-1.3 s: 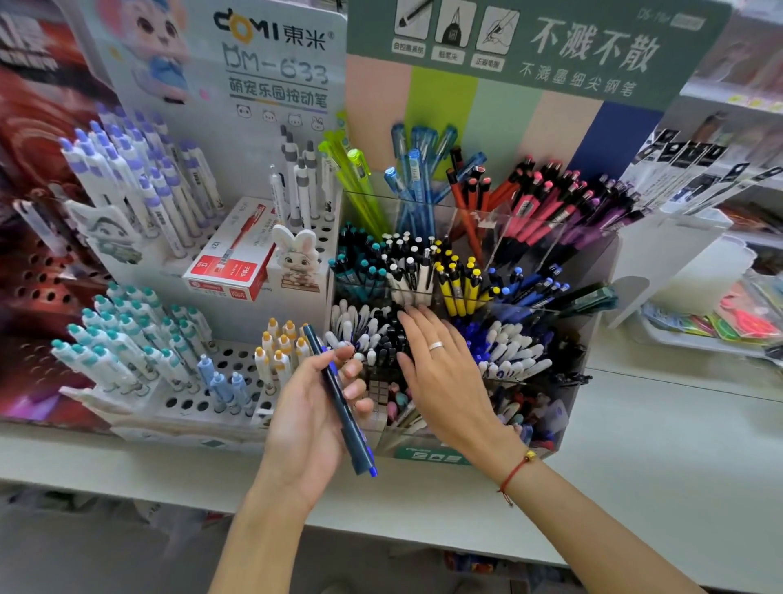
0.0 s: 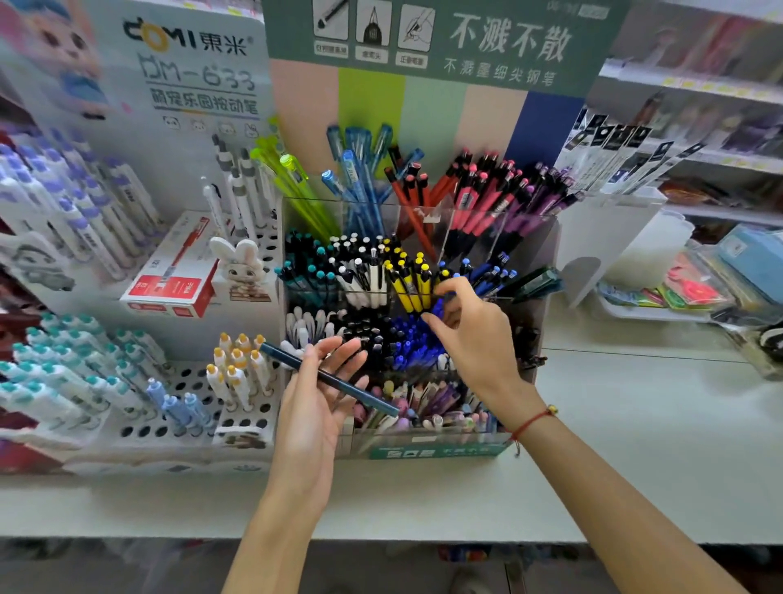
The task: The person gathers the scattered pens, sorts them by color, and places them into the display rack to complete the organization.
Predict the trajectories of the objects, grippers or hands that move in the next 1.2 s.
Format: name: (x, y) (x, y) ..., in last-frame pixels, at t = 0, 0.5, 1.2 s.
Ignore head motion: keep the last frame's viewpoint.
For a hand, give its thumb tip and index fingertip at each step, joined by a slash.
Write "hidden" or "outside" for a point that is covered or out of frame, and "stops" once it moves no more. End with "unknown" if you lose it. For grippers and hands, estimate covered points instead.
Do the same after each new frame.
dark teal pen: (330, 380) (371, 346) (569, 269)
left hand: (310, 350)/(346, 342) (366, 334)/(370, 328) (468, 313)/(485, 273)
right hand: (424, 313)/(435, 298) (437, 333)/(429, 312) (611, 251)/(609, 252)

